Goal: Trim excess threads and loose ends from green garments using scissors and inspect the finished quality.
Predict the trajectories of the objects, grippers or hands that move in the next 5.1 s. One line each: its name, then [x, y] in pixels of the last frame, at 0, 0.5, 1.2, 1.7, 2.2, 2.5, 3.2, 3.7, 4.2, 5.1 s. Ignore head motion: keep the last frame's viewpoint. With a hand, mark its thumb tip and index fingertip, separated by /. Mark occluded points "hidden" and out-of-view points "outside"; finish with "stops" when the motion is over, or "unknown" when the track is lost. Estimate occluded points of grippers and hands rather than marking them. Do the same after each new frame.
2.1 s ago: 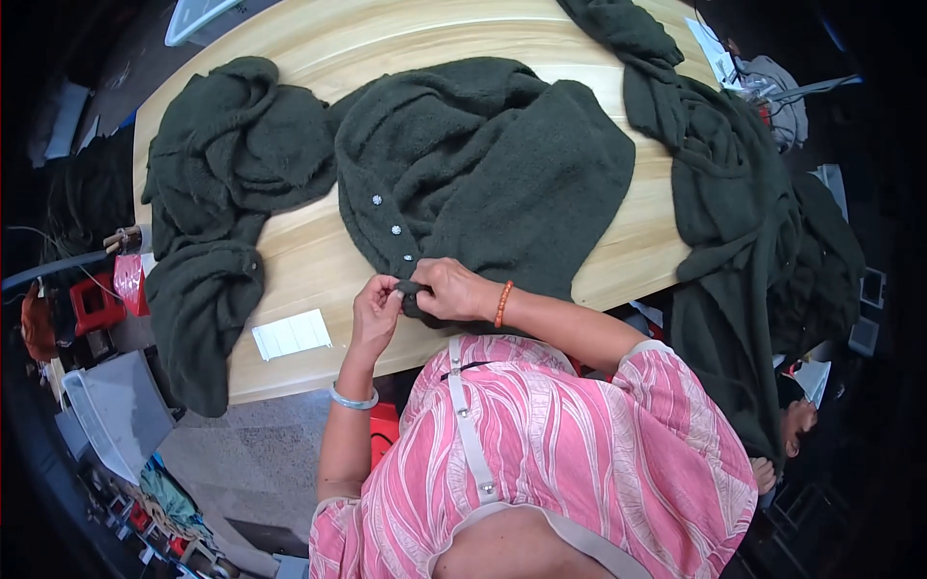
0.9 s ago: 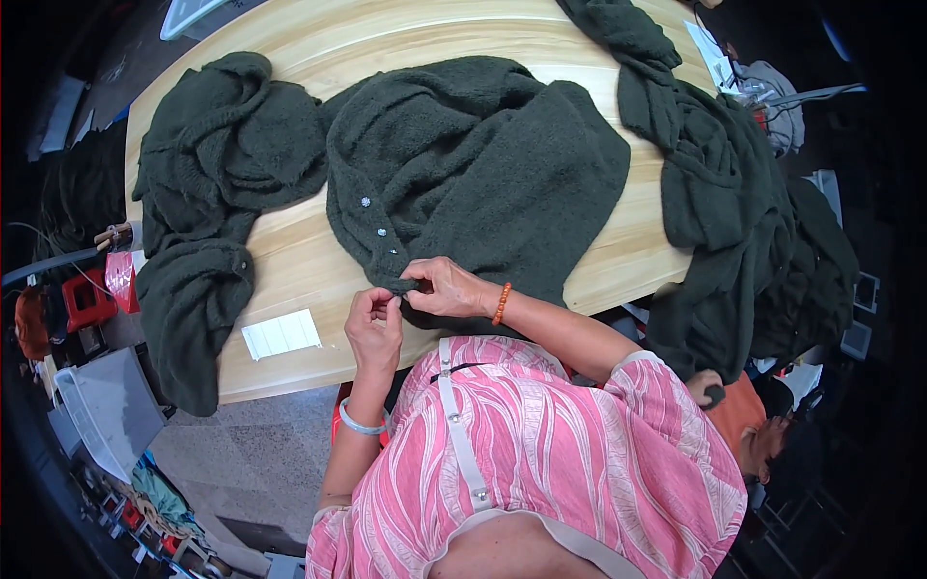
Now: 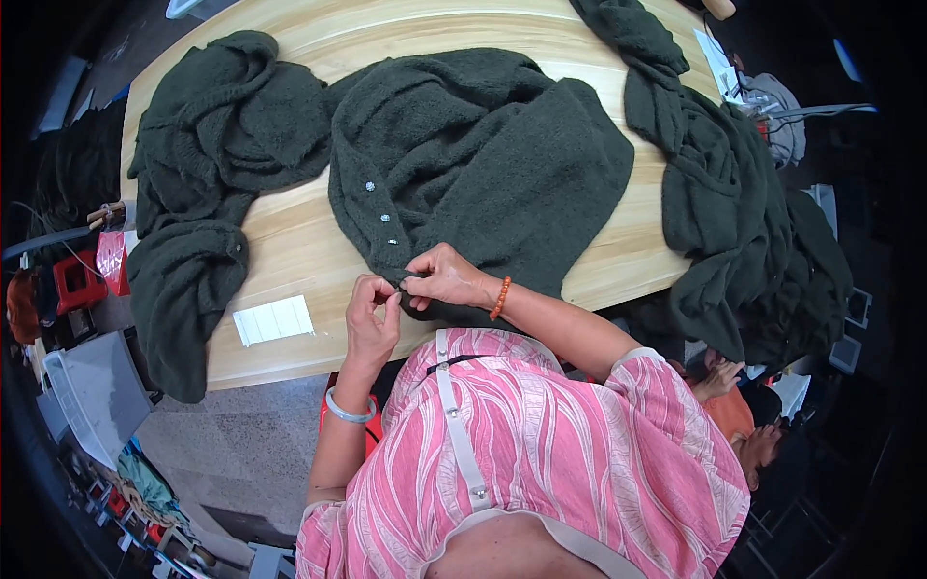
left hand: [393, 295]/[389, 293] [377, 294]/[380, 284] [405, 289]/[396, 272] [399, 294]/[394, 293] [396, 299]/[391, 282] [371, 261]/[369, 251] [373, 269]/[376, 272] [387, 284]/[383, 270] [380, 278]/[384, 277] [389, 290]/[386, 279]
right hand: [403, 284]/[404, 295] [394, 290]/[391, 276] [415, 264]/[417, 267] [404, 287]/[404, 277] [406, 287]/[403, 281] [401, 295]/[398, 287] [389, 279]/[388, 272] [396, 277]/[399, 268] [401, 284]/[396, 273] [400, 284]/[398, 274]

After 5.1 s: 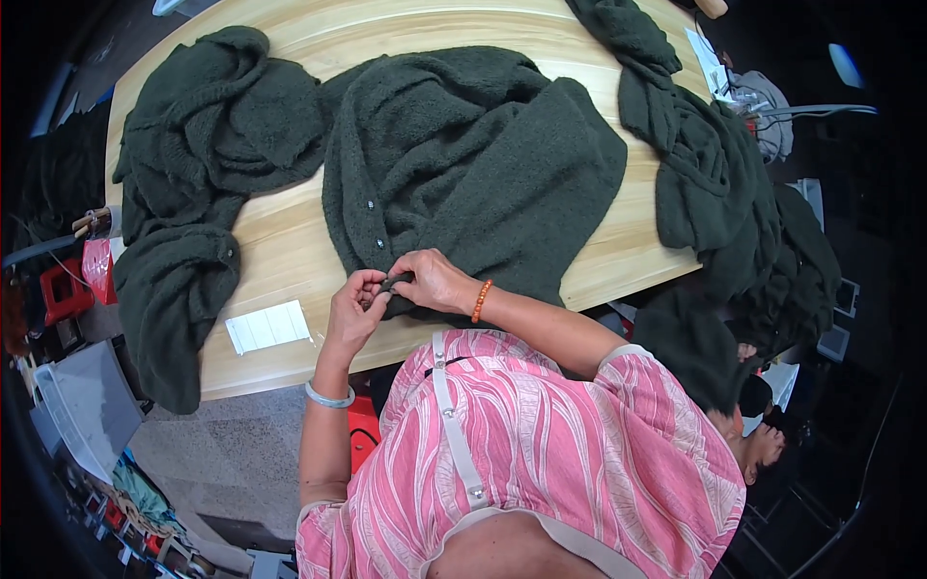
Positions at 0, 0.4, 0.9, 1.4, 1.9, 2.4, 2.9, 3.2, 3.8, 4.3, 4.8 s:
left hand: [387, 294]/[383, 283] [385, 300]/[386, 289] [394, 314]/[392, 306] [388, 274]/[385, 271] [381, 272]/[378, 272] [374, 279]/[371, 277] [376, 284]/[379, 284] [379, 280]/[381, 284] stops
right hand: [398, 287]/[395, 277] [399, 297]/[395, 290] [410, 316]/[406, 306] [411, 310]/[408, 300] [407, 302]/[405, 294] [399, 304]/[397, 295] [394, 296]/[391, 285] [397, 292]/[392, 280] [403, 292]/[402, 283] [407, 289]/[400, 280] [410, 285]/[403, 281]

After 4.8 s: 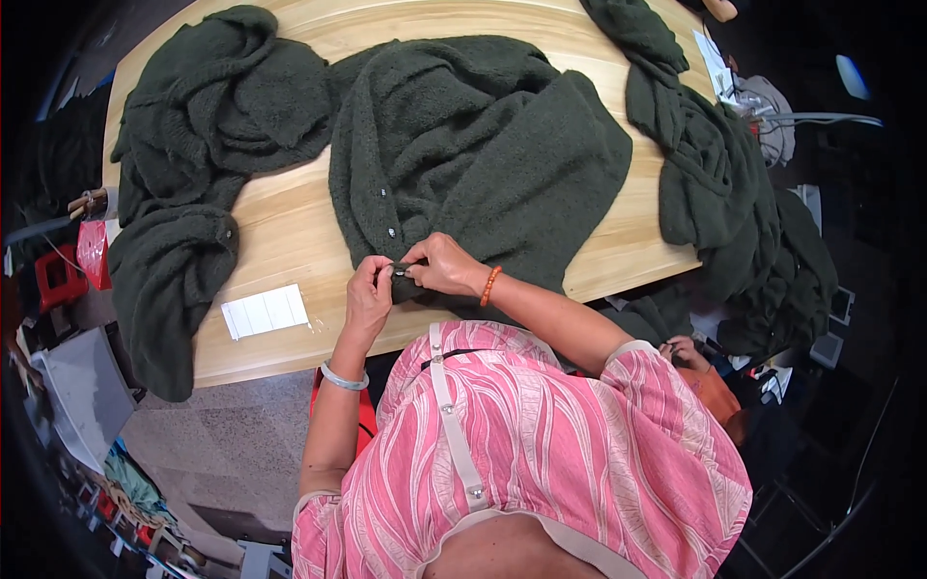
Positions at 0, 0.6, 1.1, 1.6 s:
left hand: [386, 269]/[388, 266] [388, 283]/[389, 273] [378, 284]/[382, 275] [371, 284]/[376, 275]

